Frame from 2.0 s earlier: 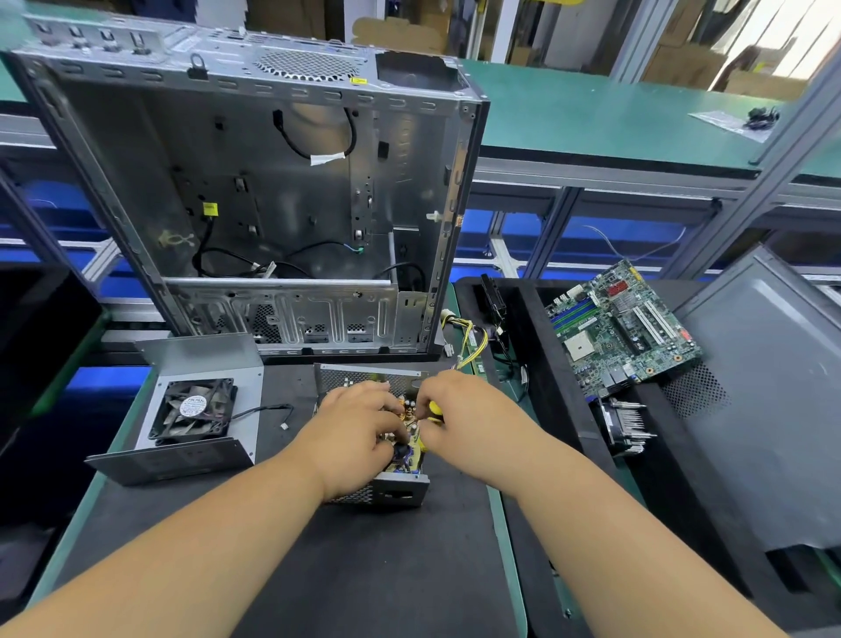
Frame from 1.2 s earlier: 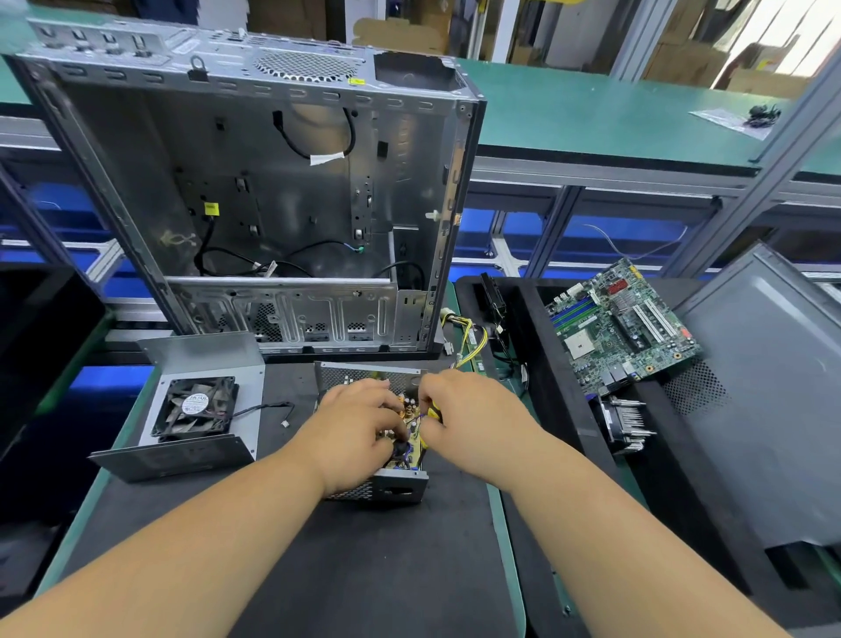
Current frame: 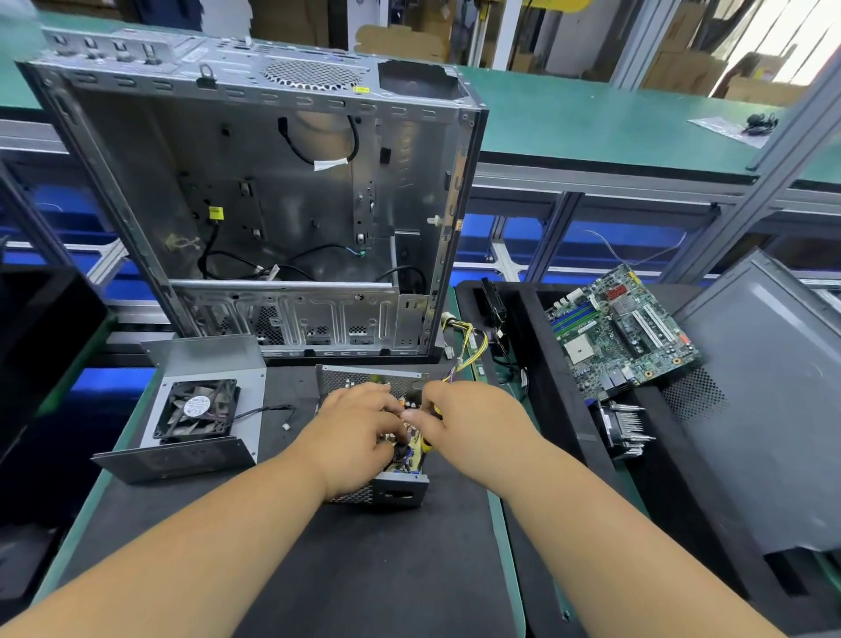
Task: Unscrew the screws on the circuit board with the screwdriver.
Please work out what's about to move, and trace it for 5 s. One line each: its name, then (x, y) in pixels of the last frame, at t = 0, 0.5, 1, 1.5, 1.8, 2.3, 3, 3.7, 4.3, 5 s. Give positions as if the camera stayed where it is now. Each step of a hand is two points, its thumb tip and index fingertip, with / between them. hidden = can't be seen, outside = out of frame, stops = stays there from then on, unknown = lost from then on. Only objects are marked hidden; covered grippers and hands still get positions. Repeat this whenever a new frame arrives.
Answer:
yellow and black screwdriver: (431, 413) (436, 417) (432, 416) (436, 419) (437, 410) (437, 409) (437, 414) (442, 417) (447, 416) (459, 403)
left hand: (387, 437)/(412, 430) (389, 436)/(411, 432) (387, 436)/(411, 432) (387, 436)/(411, 432) (386, 437)/(410, 435) (386, 438)/(409, 437) (386, 436)/(409, 437) (387, 436)/(409, 433) (395, 431)/(413, 414) (398, 439)/(421, 416)
right hand: (403, 410)/(433, 414) (417, 415)/(433, 409) (415, 410)/(431, 404) (416, 418)/(427, 413) (423, 408)/(425, 398) (422, 412)/(424, 399) (427, 421)/(432, 406) (421, 423)/(434, 409) (419, 416)/(439, 405) (457, 404)/(459, 395)

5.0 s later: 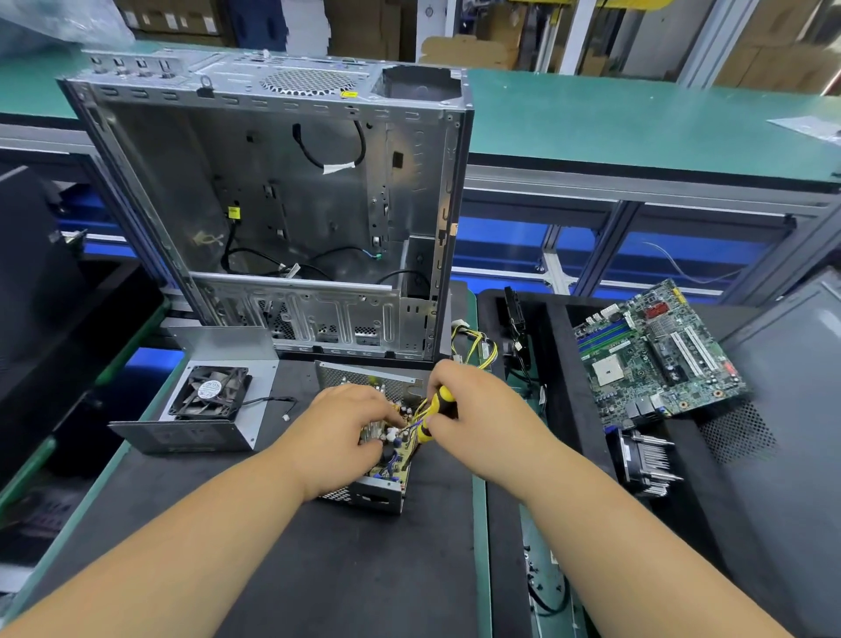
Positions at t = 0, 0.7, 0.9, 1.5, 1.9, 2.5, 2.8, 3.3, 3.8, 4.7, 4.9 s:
yellow and black screwdriver: (432, 412) (587, 371) (628, 393) (513, 386) (340, 376) (287, 406) (280, 407) (285, 413) (283, 411) (278, 405) (276, 401)
left hand: (379, 442)/(406, 422) (500, 457)/(508, 462) (578, 511)/(591, 508) (428, 429)/(442, 421) (274, 404)/(284, 399) (260, 448)/(269, 432) (268, 464)/(267, 454) (266, 485)/(284, 470) (270, 484)/(285, 469) (265, 480)/(285, 465) (263, 482)/(286, 463)
right hand: (432, 413)/(431, 404) (596, 360)/(609, 362) (639, 384)/(655, 386) (519, 372)/(532, 378) (337, 363)/(347, 366) (274, 406)/(280, 402) (264, 410)/(274, 402) (278, 413)/(272, 402) (268, 402)/(270, 397) (245, 396)/(274, 394) (264, 400)/(264, 389)

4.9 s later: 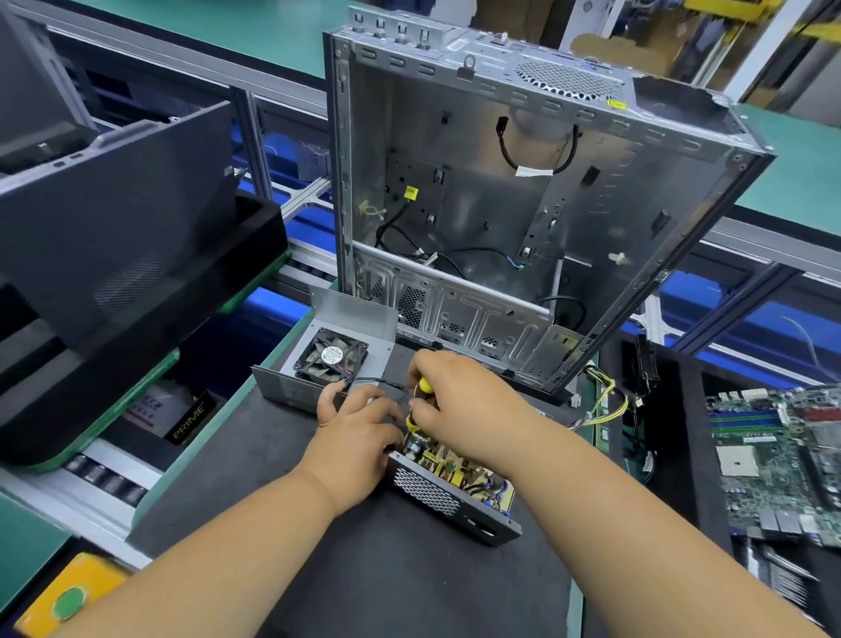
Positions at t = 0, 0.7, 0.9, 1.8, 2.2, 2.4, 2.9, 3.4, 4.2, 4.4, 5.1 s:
left hand: (367, 466)/(395, 456) (364, 464)/(394, 451) (368, 465)/(390, 449) (348, 422)/(362, 401) (391, 431)/(403, 390) (382, 429)/(412, 396) (394, 446)/(401, 440) (387, 459)/(400, 452) stops
right hand: (408, 396)/(410, 385) (412, 399)/(408, 382) (399, 386)/(421, 385) (408, 384)/(412, 374) (401, 378)/(418, 377) (409, 387)/(415, 373) (406, 382)/(419, 376) (396, 385)/(411, 387) (413, 396)/(410, 378) (393, 391)/(414, 388) (395, 384)/(412, 381)

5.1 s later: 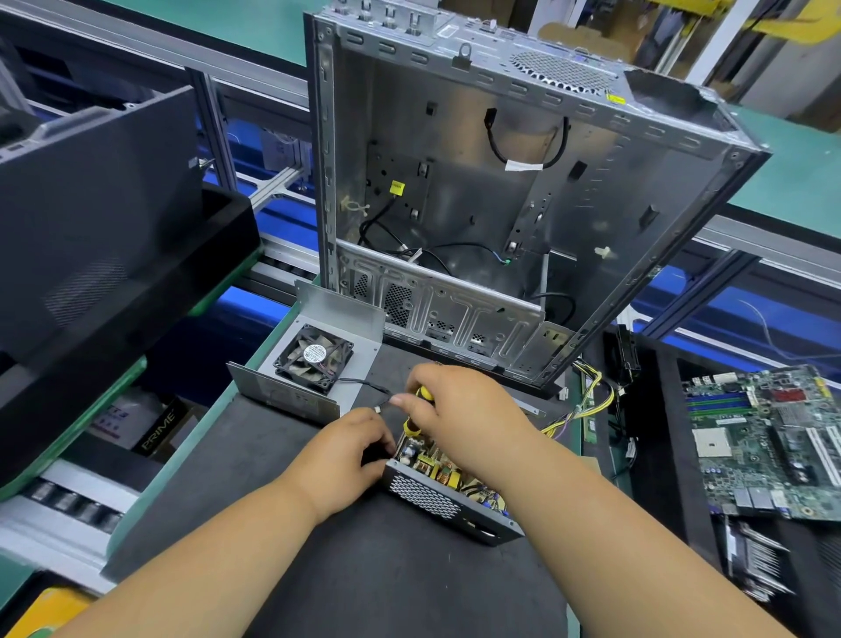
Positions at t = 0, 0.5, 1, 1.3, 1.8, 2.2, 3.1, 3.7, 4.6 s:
yellow and black screwdriver: (418, 410) (417, 410) (417, 413) (417, 410) (426, 410) (442, 414) (688, 440) (833, 513) (656, 442)
left hand: (381, 464)/(392, 452) (378, 465)/(394, 451) (381, 462)/(394, 452) (384, 460)/(394, 453) (388, 460)/(393, 454) (393, 452)/(395, 451) (575, 474)/(584, 483) (756, 625)/(790, 617) (500, 447)/(508, 424)
right hand: (391, 390)/(407, 385) (386, 395)/(419, 396) (389, 402)/(409, 392) (415, 408)/(410, 391) (430, 408)/(425, 396) (444, 410)/(440, 400) (729, 422)/(718, 445) outside (661, 432)/(662, 441)

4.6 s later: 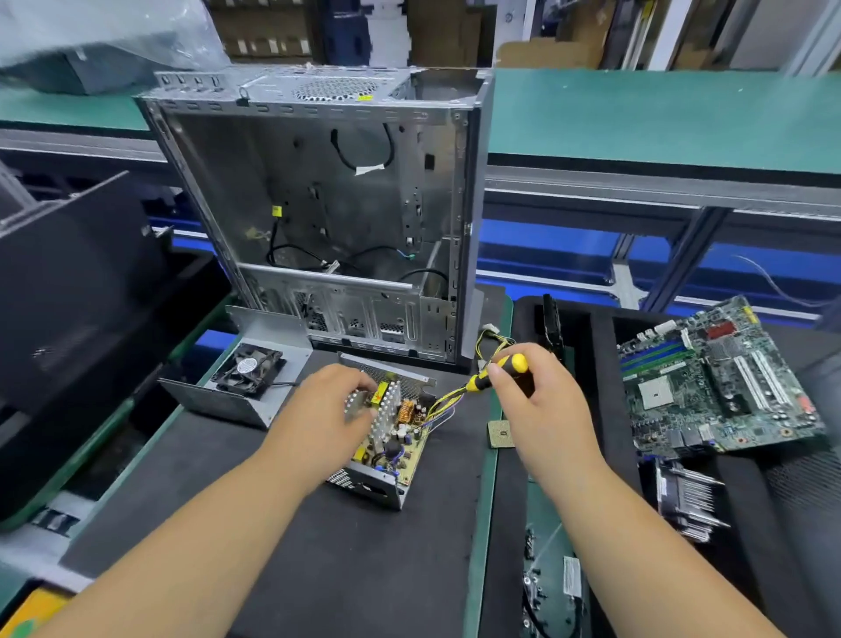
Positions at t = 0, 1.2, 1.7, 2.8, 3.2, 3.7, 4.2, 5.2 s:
yellow and black screwdriver: (489, 376) (581, 376) (524, 372) (462, 399) (459, 398) (456, 400) (455, 402) (446, 396)
left hand: (373, 410)/(378, 388) (492, 385)/(471, 379) (443, 368)/(435, 383) (385, 356)/(364, 363) (375, 358)/(355, 381) (374, 359)/(355, 382) (374, 359)/(350, 375) (373, 361)/(349, 373)
right hand: (492, 366)/(494, 374) (584, 368)/(583, 375) (527, 361)/(528, 368) (461, 390)/(465, 399) (457, 387)/(464, 394) (455, 390)/(461, 399) (453, 391)/(460, 395) (440, 381)/(442, 375)

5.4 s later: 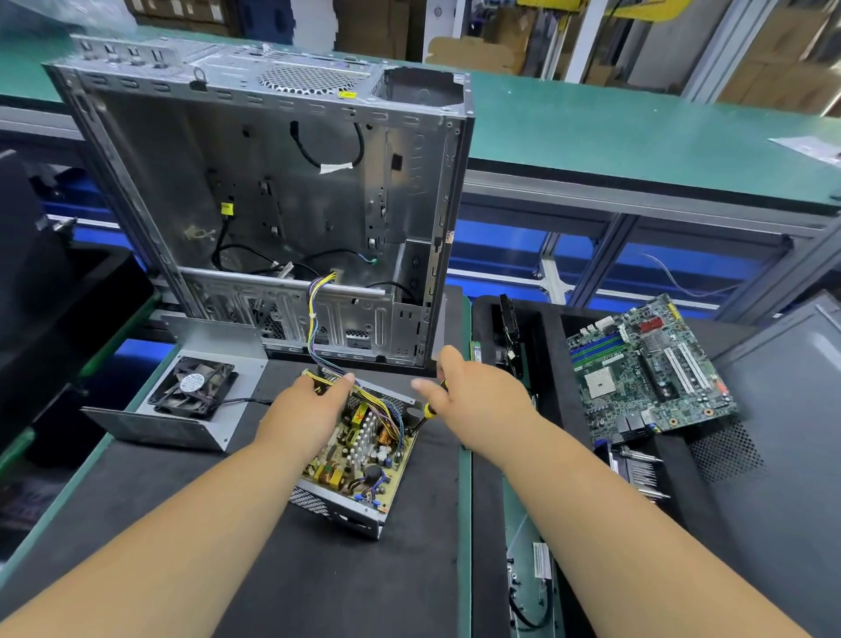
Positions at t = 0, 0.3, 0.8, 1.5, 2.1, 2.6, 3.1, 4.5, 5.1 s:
yellow and black screwdriver: (431, 408) (435, 400) (435, 403) (431, 396) (439, 400) (439, 399) (437, 398) (446, 408) (451, 410)
left hand: (346, 370)/(317, 385) (346, 371)/(317, 386) (346, 371)/(315, 384) (346, 370)/(314, 382) (347, 370)/(312, 381) (347, 370)/(315, 385) (342, 359)/(323, 389) (412, 462)/(413, 378) (415, 457)/(420, 371)
right hand: (416, 380)/(447, 378) (424, 387)/(437, 387) (427, 377)/(439, 371) (429, 389)/(427, 382) (428, 385)/(438, 374) (435, 389)/(439, 374) (436, 384)/(442, 377) (433, 384)/(453, 381) (441, 395)/(457, 393)

